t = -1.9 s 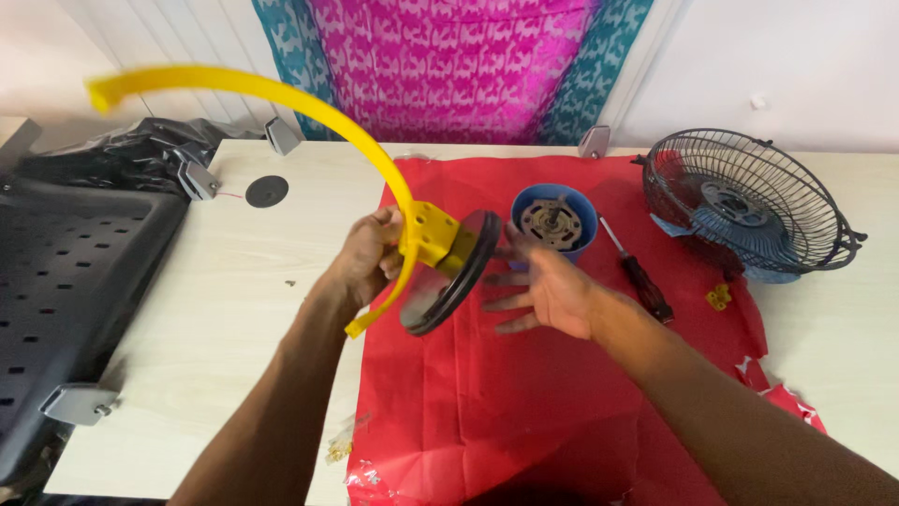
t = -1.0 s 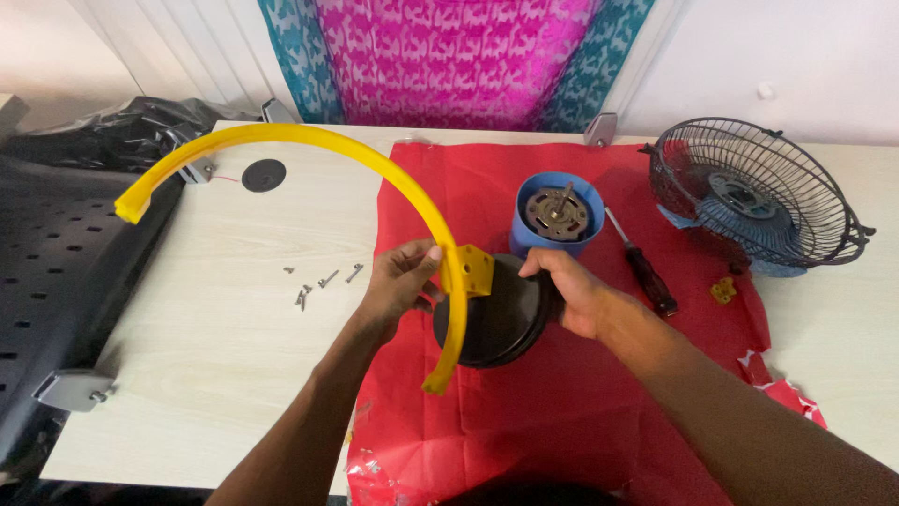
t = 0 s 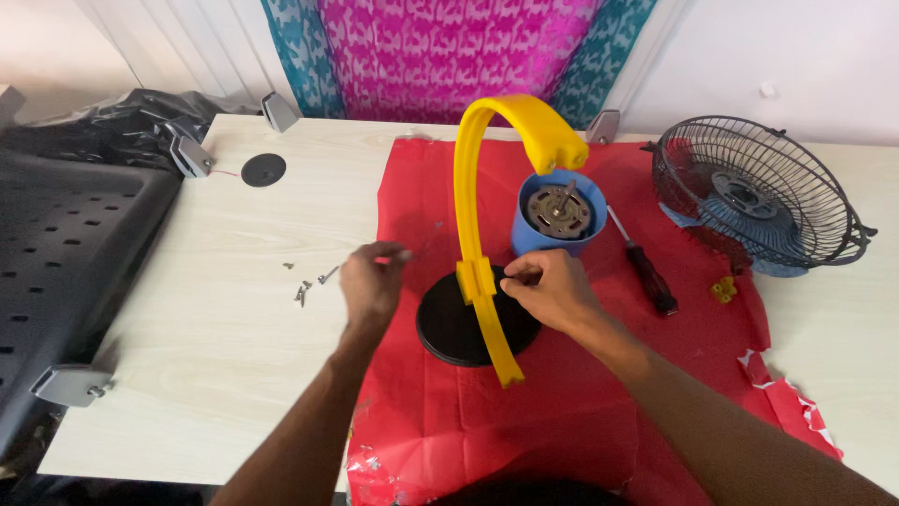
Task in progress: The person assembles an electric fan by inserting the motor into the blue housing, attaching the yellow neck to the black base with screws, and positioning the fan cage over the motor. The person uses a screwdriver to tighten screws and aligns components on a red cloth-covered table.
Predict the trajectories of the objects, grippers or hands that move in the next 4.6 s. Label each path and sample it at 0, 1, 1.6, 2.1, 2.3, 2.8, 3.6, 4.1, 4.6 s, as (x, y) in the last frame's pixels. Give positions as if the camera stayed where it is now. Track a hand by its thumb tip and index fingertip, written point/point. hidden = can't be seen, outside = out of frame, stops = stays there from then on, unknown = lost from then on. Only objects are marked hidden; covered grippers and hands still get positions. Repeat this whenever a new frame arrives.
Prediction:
long metal screw: (329, 275) hidden hidden hidden (476, 289) (502, 297) stops
left hand: (405, 255)/(399, 250) (314, 268)/(321, 268) (321, 261)/(320, 267) (445, 277)/(455, 272) (469, 284)/(475, 282) (480, 299)/(480, 290) (450, 300)/(444, 291) stops
right hand: (505, 283)/(510, 272) (515, 291)/(519, 277) (513, 290)/(515, 276) (473, 295)/(477, 273) (479, 301)/(478, 286) (511, 295)/(504, 289) (514, 289)/(507, 281) (509, 292)/(505, 282) (505, 287)/(503, 285)

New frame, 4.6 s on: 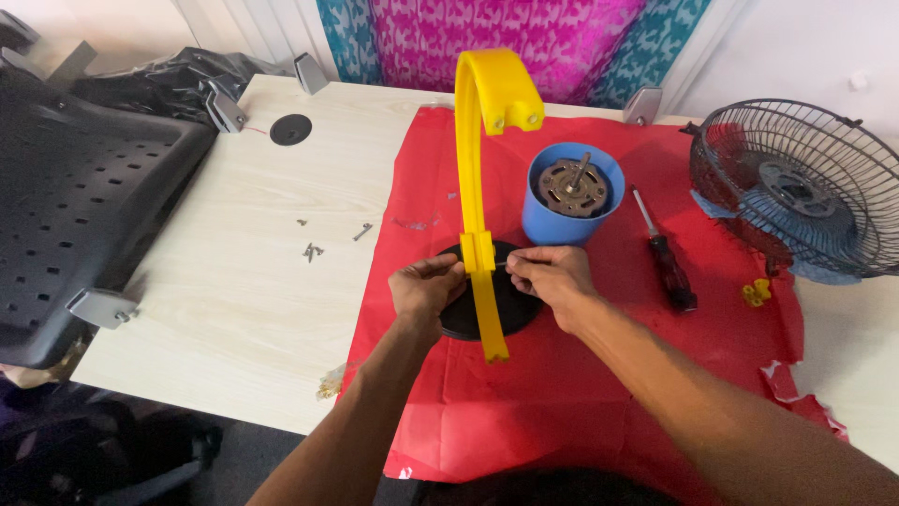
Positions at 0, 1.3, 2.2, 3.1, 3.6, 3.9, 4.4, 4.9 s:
left hand: (460, 266)/(455, 260) (461, 271)/(459, 265) (455, 270)/(459, 259) (459, 257)/(467, 249) (471, 273)/(480, 265) stops
right hand: (511, 261)/(510, 259) (503, 269)/(497, 270) (495, 262)/(490, 269) (501, 250)/(501, 280) (517, 259)/(509, 292) (515, 278)/(504, 276) (516, 275)/(510, 282) (512, 251)/(515, 292)

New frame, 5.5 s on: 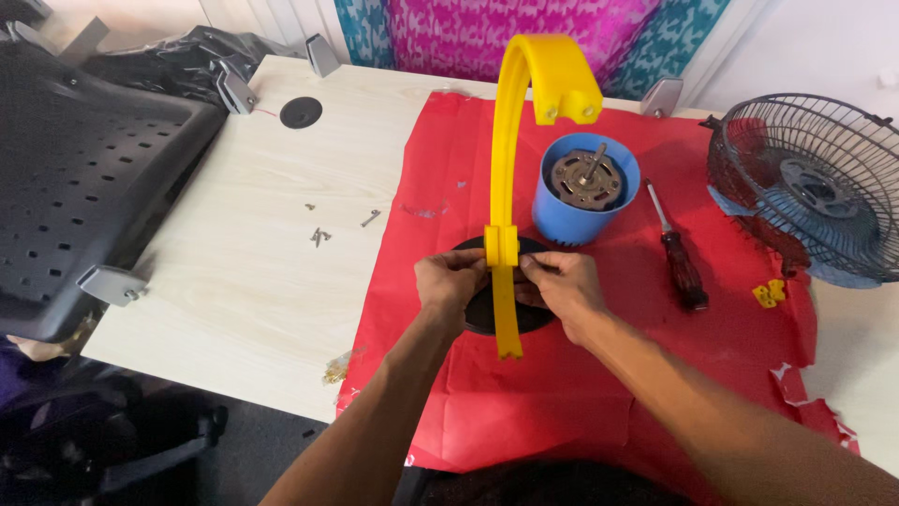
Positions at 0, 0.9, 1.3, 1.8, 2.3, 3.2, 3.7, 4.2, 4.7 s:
screwdriver with dark red handle: (676, 249) (676, 249) (676, 249) (676, 249) (665, 260) (633, 293) (634, 290) (631, 285) (617, 282)
left hand: (483, 260)/(485, 255) (484, 260)/(488, 255) (486, 261)/(490, 255) (483, 261)/(486, 256) (477, 259)/(477, 250) (479, 234)/(474, 228) (485, 256)/(484, 246) (486, 254)/(488, 246) (488, 253)/(491, 247)
right hand: (525, 261)/(515, 262) (524, 270)/(517, 269) (525, 259)/(522, 282) (629, 252)/(654, 221) (644, 278)/(655, 236) (584, 285)/(572, 280) (581, 283)/(572, 280) (574, 278)/(563, 269) (555, 286)/(561, 279)

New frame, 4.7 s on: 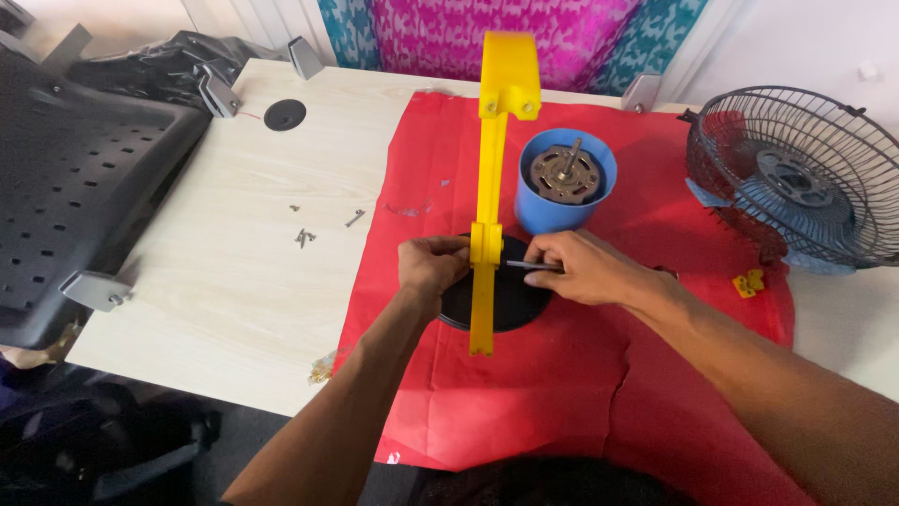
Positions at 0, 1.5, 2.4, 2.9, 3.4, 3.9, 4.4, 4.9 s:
right hand: (534, 280)/(540, 273) (526, 274)/(520, 267) (527, 277)/(520, 268) (529, 278)/(523, 268) (527, 276)/(532, 264) (529, 265)/(530, 278) (519, 265)/(521, 261) (510, 275)/(520, 271)

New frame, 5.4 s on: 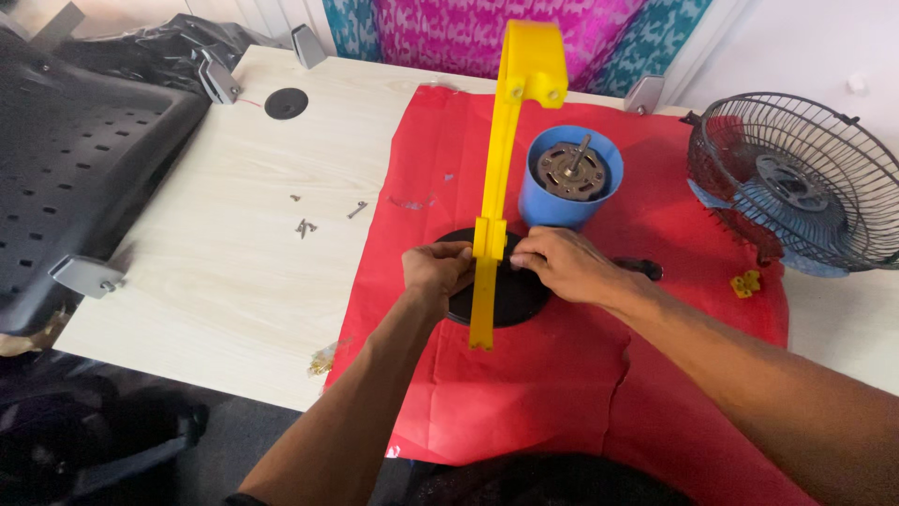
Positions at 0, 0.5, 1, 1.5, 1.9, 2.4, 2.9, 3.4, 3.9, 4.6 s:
yellow curved fan neck with round black base: (490, 240) (490, 241) (488, 240) (488, 242) (487, 240) (488, 243) (488, 242) (489, 245) (445, 236) (447, 233)
screwdriver with dark red handle: (584, 266) (582, 291) (588, 261) (579, 287) (581, 288) (587, 262) (587, 297) (615, 300) (618, 308) (622, 302)
left hand: (468, 250)/(473, 248) (468, 252)/(474, 249) (467, 250)/(467, 247) (466, 254)/(468, 248) (466, 250)/(472, 250) (469, 253)/(473, 250) (474, 271)/(475, 253) (503, 212)/(508, 190) (433, 192)/(418, 187) (424, 188)/(406, 190)
right hand: (514, 260)/(515, 264) (514, 256)/(512, 279) (514, 263)/(516, 256) (507, 258)/(514, 281) (511, 275)/(515, 267) (514, 259)/(516, 268) (524, 260)/(517, 276) (548, 262)/(542, 279) (557, 254)/(548, 268) (574, 244)/(564, 256)

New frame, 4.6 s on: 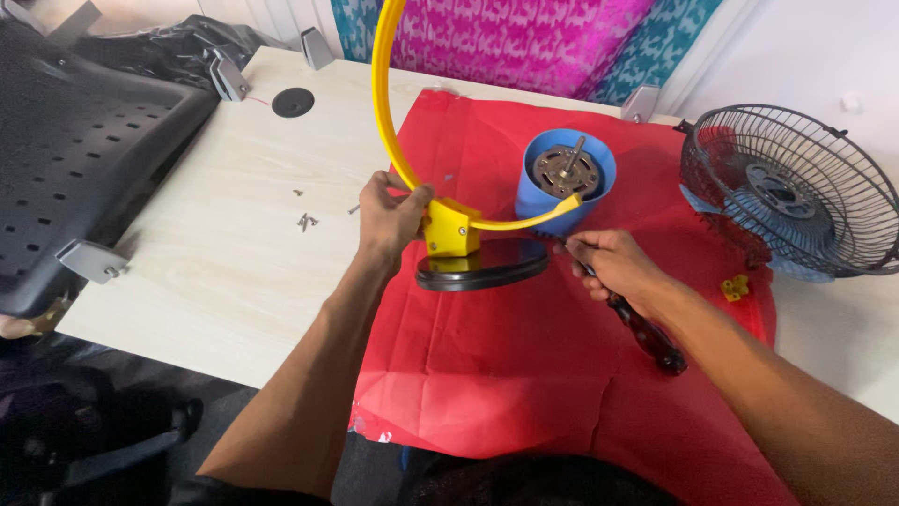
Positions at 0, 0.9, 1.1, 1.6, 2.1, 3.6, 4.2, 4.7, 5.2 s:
yellow curved fan neck with round black base: (449, 229) (481, 243) stops
screwdriver with dark red handle: (617, 302) (593, 283) (591, 279) (581, 269) (580, 264) (577, 274) (577, 282) (585, 264) (578, 273)
left hand: (429, 185)/(411, 187) (474, 199)/(478, 202) (467, 243)/(470, 248) (464, 255)/(467, 255) (467, 256)/(470, 254) (465, 254)/(473, 247) (465, 257)/(475, 241) (465, 256)/(466, 251) (462, 260)/(474, 244)
right hand: (572, 245)/(561, 256) (541, 270)/(530, 267) (529, 269)/(521, 258) (520, 263)/(515, 256) (518, 261)/(513, 256) (513, 270)/(509, 264) (514, 264)/(515, 281) (513, 265)/(511, 254) (511, 261)/(517, 277)

